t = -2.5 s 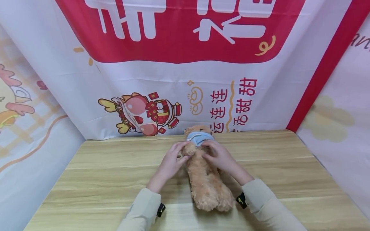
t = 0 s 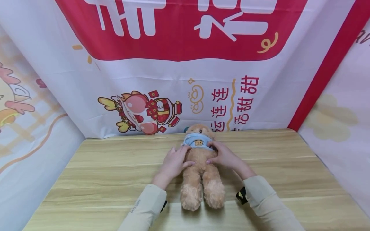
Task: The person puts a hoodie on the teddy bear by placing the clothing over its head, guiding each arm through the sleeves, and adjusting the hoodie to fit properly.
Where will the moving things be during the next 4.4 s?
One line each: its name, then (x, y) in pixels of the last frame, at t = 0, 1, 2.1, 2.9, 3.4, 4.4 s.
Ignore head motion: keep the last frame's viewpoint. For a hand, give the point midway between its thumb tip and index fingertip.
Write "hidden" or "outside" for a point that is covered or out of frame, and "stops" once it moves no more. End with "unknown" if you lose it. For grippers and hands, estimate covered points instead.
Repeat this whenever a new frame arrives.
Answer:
light blue toy hoodie: (198, 142) (196, 149) (198, 144) (197, 145) (196, 148) (198, 149)
right hand: (202, 154) (203, 156) (207, 149) (202, 155) (204, 154) (211, 156)

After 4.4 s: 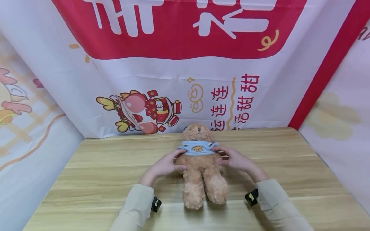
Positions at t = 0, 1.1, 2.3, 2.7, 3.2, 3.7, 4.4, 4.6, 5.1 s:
left hand: (185, 158) (187, 161) (185, 162) (182, 161) (184, 156) (184, 157) (199, 159) stops
right hand: (211, 156) (214, 160) (207, 157) (208, 157) (203, 155) (203, 156) (208, 159) (209, 161) (212, 161)

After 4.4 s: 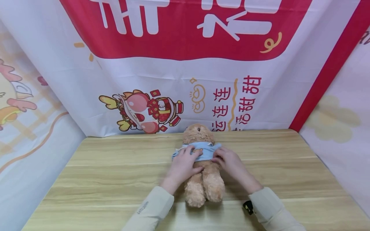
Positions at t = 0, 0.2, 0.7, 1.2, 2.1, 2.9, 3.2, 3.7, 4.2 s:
brown teddy bear: (202, 164) (203, 164) (203, 163) (202, 164) (201, 165) (197, 169) (195, 169) (194, 171) (199, 172)
light blue toy hoodie: (202, 151) (203, 152) (203, 151) (202, 151) (199, 152) (198, 156) (198, 156) (198, 158) (201, 158)
left hand: (200, 159) (201, 159) (200, 158) (200, 158) (190, 157) (184, 159) (182, 155) (182, 158) (187, 163)
right hand: (210, 159) (210, 161) (213, 161) (208, 159) (207, 162) (201, 143) (205, 136) (205, 137) (212, 140)

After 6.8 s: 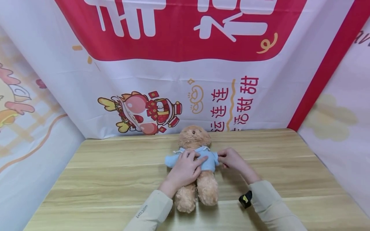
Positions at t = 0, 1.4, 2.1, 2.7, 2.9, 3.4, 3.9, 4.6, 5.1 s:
light blue toy hoodie: (204, 158) (202, 157) (202, 156) (202, 155) (202, 154) (201, 155) (201, 154) (202, 155) (192, 159)
left hand: (202, 160) (199, 163) (201, 162) (200, 161) (200, 160) (201, 160) (200, 161) (200, 156) (176, 146)
right hand: (213, 159) (215, 152) (214, 154) (214, 148) (211, 149) (215, 149) (215, 145) (211, 141) (192, 152)

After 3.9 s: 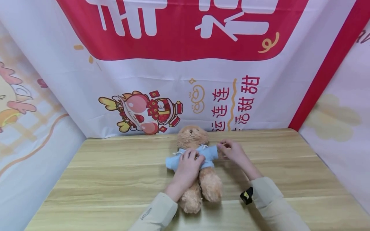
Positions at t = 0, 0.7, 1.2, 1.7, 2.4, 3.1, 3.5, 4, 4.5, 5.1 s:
brown teddy bear: (204, 171) (205, 170) (199, 172) (201, 172) (199, 173) (199, 171) (198, 172) stops
light blue toy hoodie: (202, 154) (203, 154) (193, 159) (193, 158) (190, 159) stops
left hand: (201, 161) (201, 156) (177, 146) (168, 157) (173, 158) (171, 155) (174, 158) (174, 156) (165, 156) (171, 154)
right hand: (216, 145) (212, 141) (193, 152) (194, 152) (187, 156) stops

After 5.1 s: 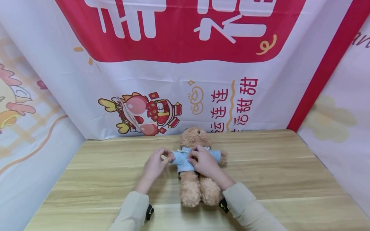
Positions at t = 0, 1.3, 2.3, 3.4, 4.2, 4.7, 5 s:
brown teddy bear: (196, 174) (191, 170) (194, 170) (200, 170) (200, 168) stops
light blue toy hoodie: (187, 160) (190, 157) (193, 157) (197, 157) (198, 155) stops
left hand: (170, 155) (163, 151) (171, 152) (175, 156) (174, 152) (174, 151) (179, 155)
right hand: (185, 160) (205, 145) (211, 149) (213, 151) (216, 146) (211, 154) (212, 164)

